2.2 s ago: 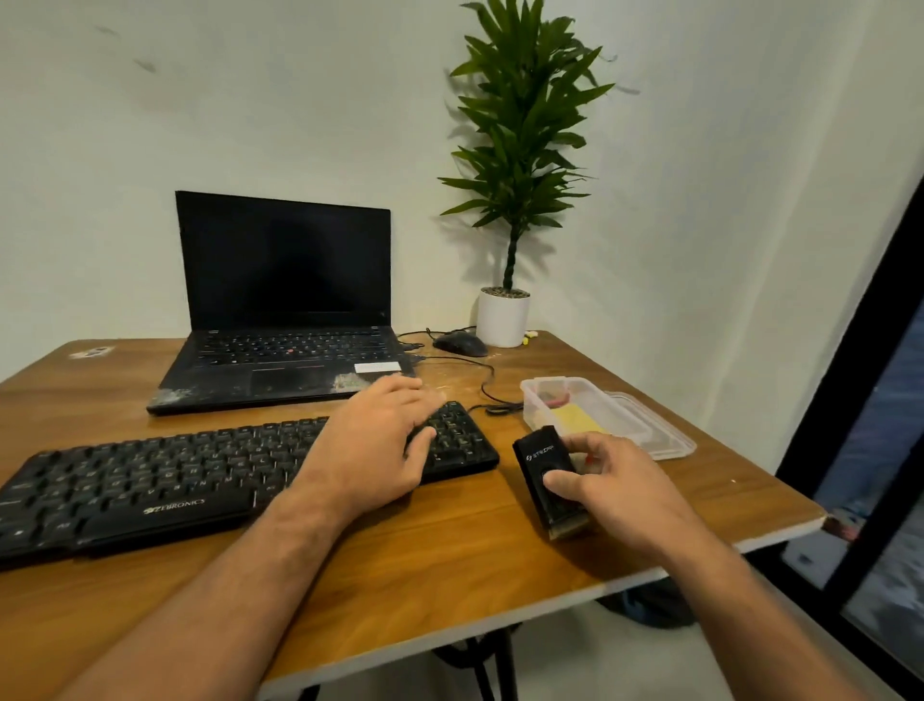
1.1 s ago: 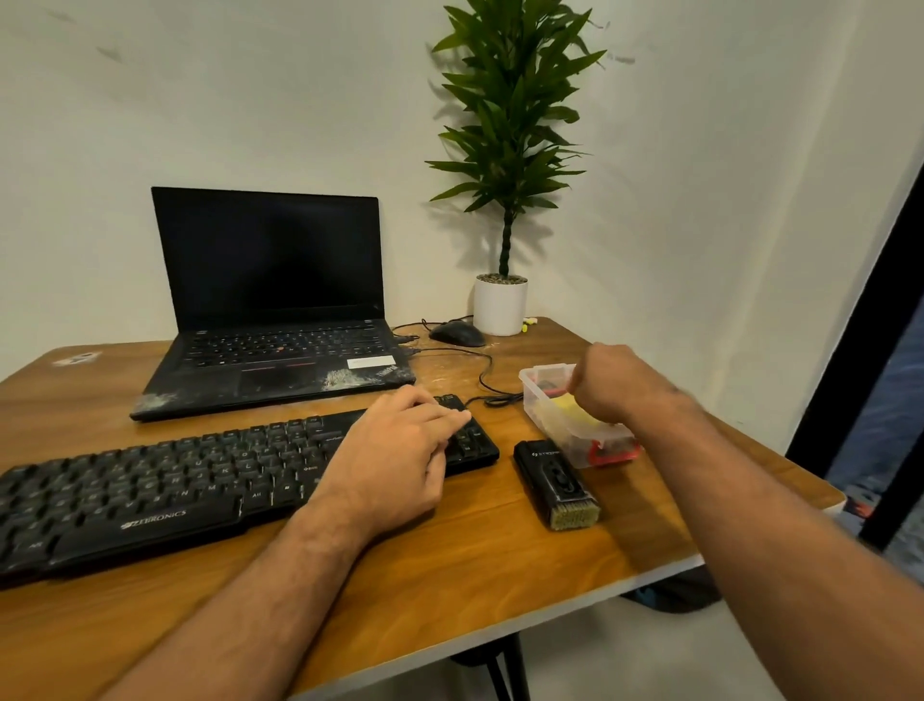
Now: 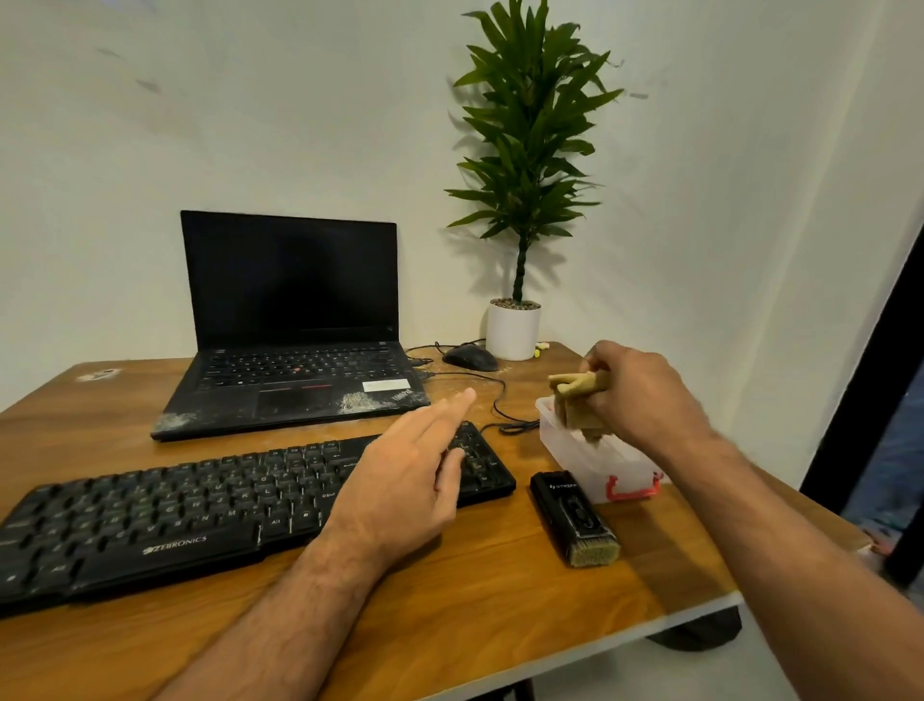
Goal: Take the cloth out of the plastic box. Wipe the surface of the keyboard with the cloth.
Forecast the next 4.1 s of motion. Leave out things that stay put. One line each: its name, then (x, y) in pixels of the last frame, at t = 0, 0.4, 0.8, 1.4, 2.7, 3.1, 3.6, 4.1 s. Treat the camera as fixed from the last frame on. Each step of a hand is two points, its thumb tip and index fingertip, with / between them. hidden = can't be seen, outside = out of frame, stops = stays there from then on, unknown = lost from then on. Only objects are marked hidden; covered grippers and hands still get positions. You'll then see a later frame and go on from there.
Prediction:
yellow cloth: (577, 400) (465, 460) (320, 541) (213, 540) (150, 529) (96, 423) (21, 482) outside
left hand: (462, 450)/(467, 378) (485, 498)/(459, 397) (323, 500)/(312, 507) (179, 492)/(205, 488) (119, 452)/(131, 458) (32, 456)/(35, 459) (10, 490)/(40, 432) (34, 491)/(53, 471)
right hand: (584, 395)/(581, 379) (455, 474)/(457, 432) (339, 493)/(362, 449) (218, 461)/(194, 457) (121, 442)/(108, 458) (103, 426)/(61, 427) (62, 483)/(2, 485) (5, 506)/outside

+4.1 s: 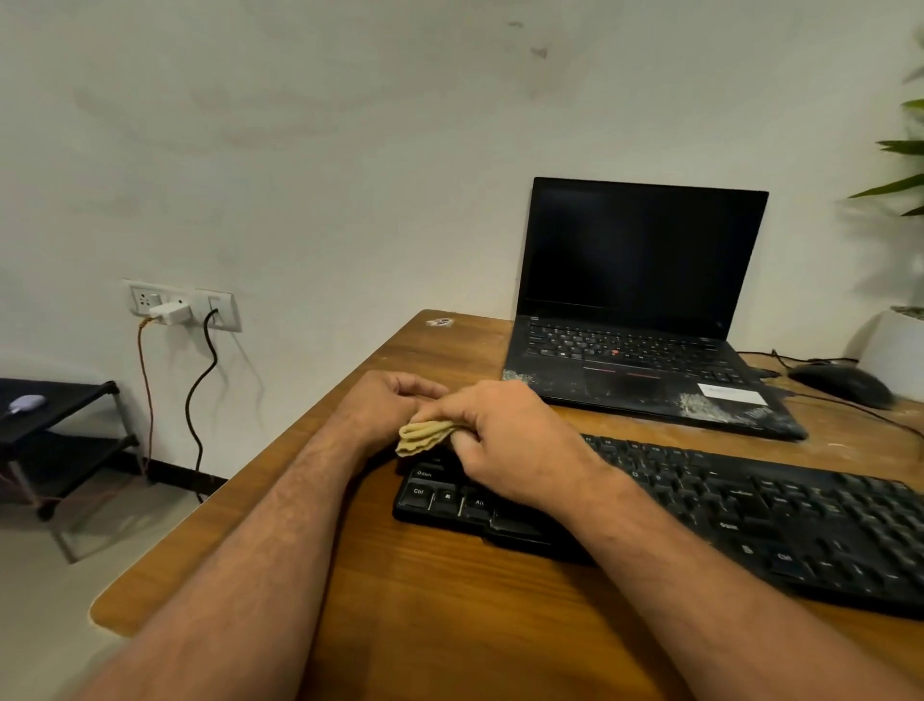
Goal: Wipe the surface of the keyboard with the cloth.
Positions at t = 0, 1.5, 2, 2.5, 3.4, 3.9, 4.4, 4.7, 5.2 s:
yellow cloth: (427, 435) (417, 469) (454, 415) (464, 418) (455, 464) (463, 427) (448, 451) (448, 452) (454, 438)
left hand: (435, 417)/(448, 403) (430, 417)/(447, 405) (426, 418)/(444, 407) (421, 417)/(449, 406) (427, 418)/(462, 413) stops
right hand: (445, 431)/(401, 428) (429, 459)/(377, 461) (475, 412)/(427, 393) (485, 414)/(438, 401) (480, 453)/(430, 458) (497, 431)/(441, 423) (477, 447)/(424, 439) (486, 448)/(429, 446) (474, 438)/(423, 421)

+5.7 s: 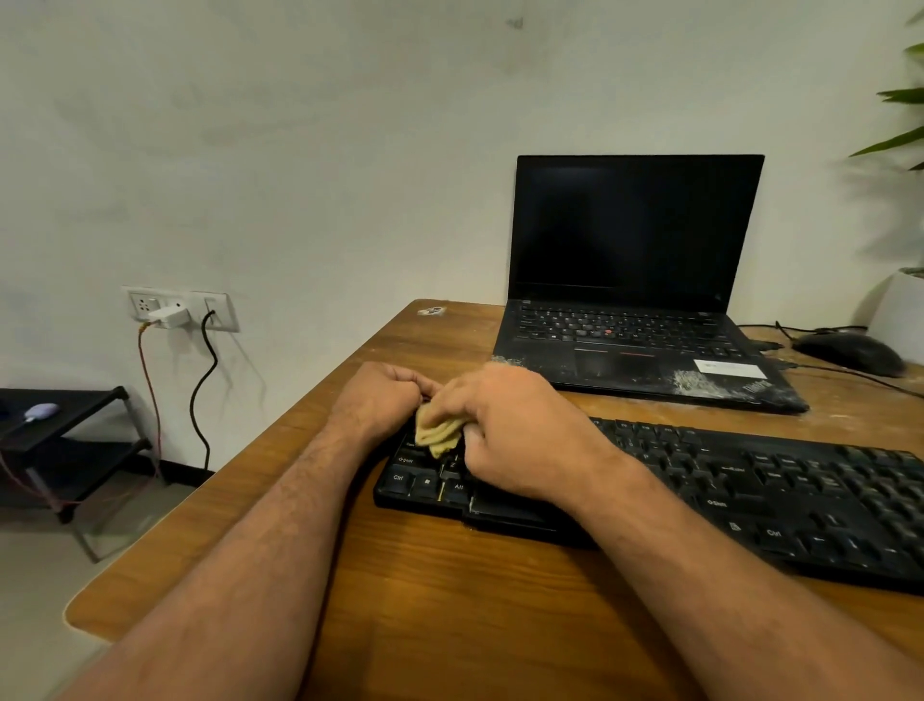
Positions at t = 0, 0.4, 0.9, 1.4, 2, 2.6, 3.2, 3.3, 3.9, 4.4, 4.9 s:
yellow cloth: (439, 432) (434, 471) (460, 414) (464, 418) (441, 484) (478, 406) (441, 480) (418, 474) (472, 411) (451, 438) (453, 445)
left hand: (411, 405)/(445, 404) (414, 402)/(450, 406) (424, 395)/(448, 406) (424, 394)/(449, 405) (415, 404)/(454, 404) (421, 400)/(451, 405) (421, 399)/(458, 407) (420, 399)/(457, 408) (421, 389)/(452, 405) (420, 392)/(457, 404) (418, 403)/(459, 405)
right hand: (471, 428)/(414, 422) (472, 461)/(416, 468) (482, 410)/(425, 384) (492, 414)/(436, 392) (470, 469)/(417, 489) (497, 408)/(455, 391) (470, 469)/(404, 459) (456, 467)/(391, 463) (508, 415)/(449, 408) (487, 441)/(421, 423) (487, 445)/(437, 451)

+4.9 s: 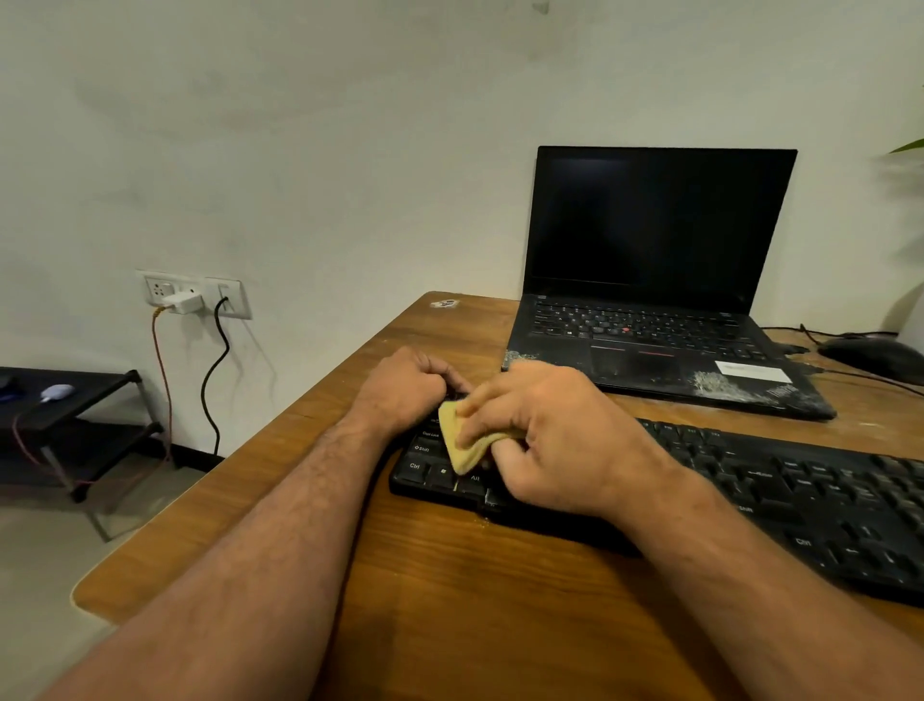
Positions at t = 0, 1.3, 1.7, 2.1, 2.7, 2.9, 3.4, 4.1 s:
yellow cloth: (466, 439) (461, 473) (487, 399) (499, 399) (469, 457) (484, 411) (499, 388) (474, 416)
right hand: (503, 441)/(451, 445) (502, 464)/(462, 485) (522, 404)/(470, 401) (539, 400)/(480, 385) (518, 454)/(467, 470) (521, 413)/(456, 400) (518, 388)/(486, 377) (479, 409)/(444, 388)

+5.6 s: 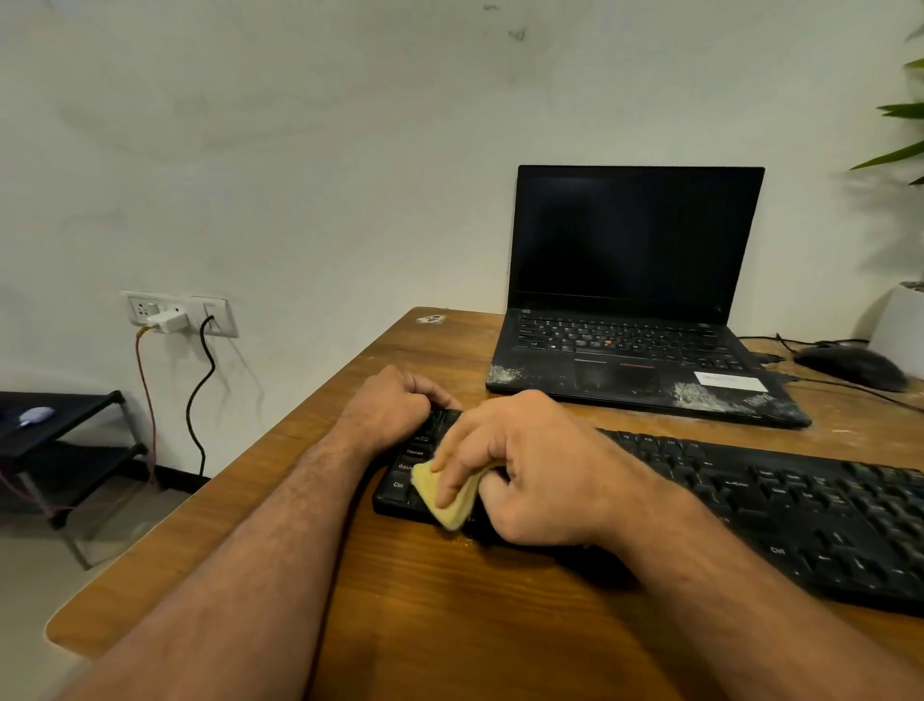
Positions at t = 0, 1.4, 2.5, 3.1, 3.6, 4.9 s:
yellow cloth: (449, 496) (439, 491) (425, 475) (476, 410) (476, 412) (470, 419)
left hand: (414, 414)/(460, 415) (413, 410)/(458, 415) (412, 408)/(456, 418) (420, 403)/(455, 412) (419, 401)/(453, 412) (438, 383)/(464, 398)
right hand: (486, 480)/(424, 495) (486, 483)/(428, 504) (467, 471)/(406, 482) (511, 419)/(456, 403) (516, 422)/(455, 402) (499, 428)/(450, 409)

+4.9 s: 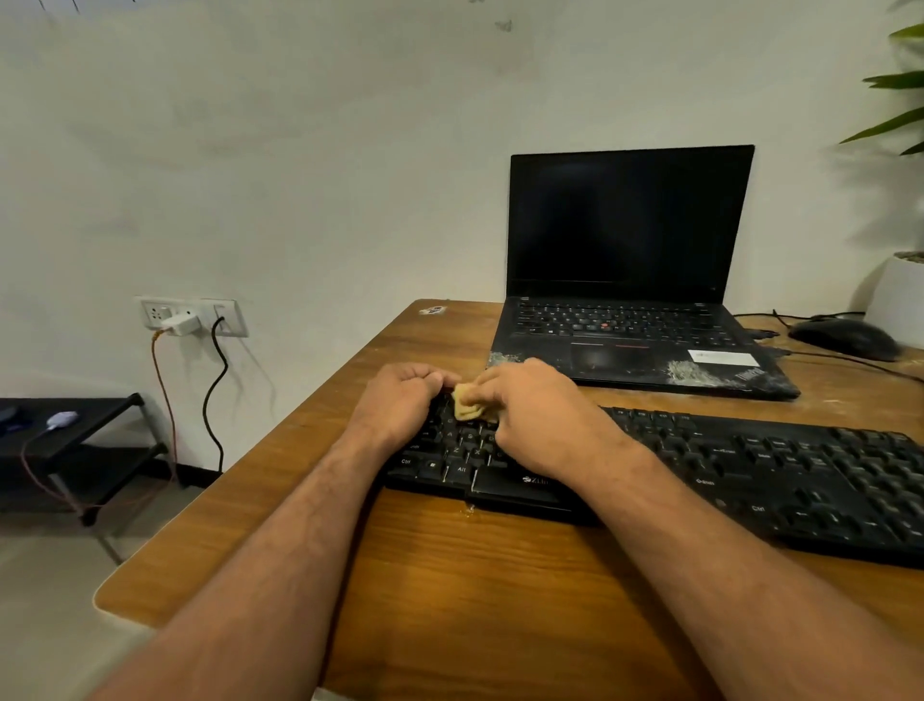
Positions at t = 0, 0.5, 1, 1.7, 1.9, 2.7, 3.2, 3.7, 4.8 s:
yellow cloth: (471, 403) (483, 409) (480, 456) (491, 394) (458, 466) (483, 414) (476, 445) (466, 449) (470, 461)
left hand: (440, 371)/(465, 384) (425, 388)/(460, 390) (427, 389)/(464, 390) (434, 393)/(464, 390) (435, 394)/(464, 392) (444, 390)/(466, 389) stops
right hand: (499, 411)/(452, 394) (514, 412)/(458, 386) (519, 458)/(467, 466) (525, 406)/(470, 384) (499, 452)/(434, 457) (529, 415)/(460, 398) (518, 434)/(456, 438) (522, 449)/(447, 448) (512, 456)/(453, 462)

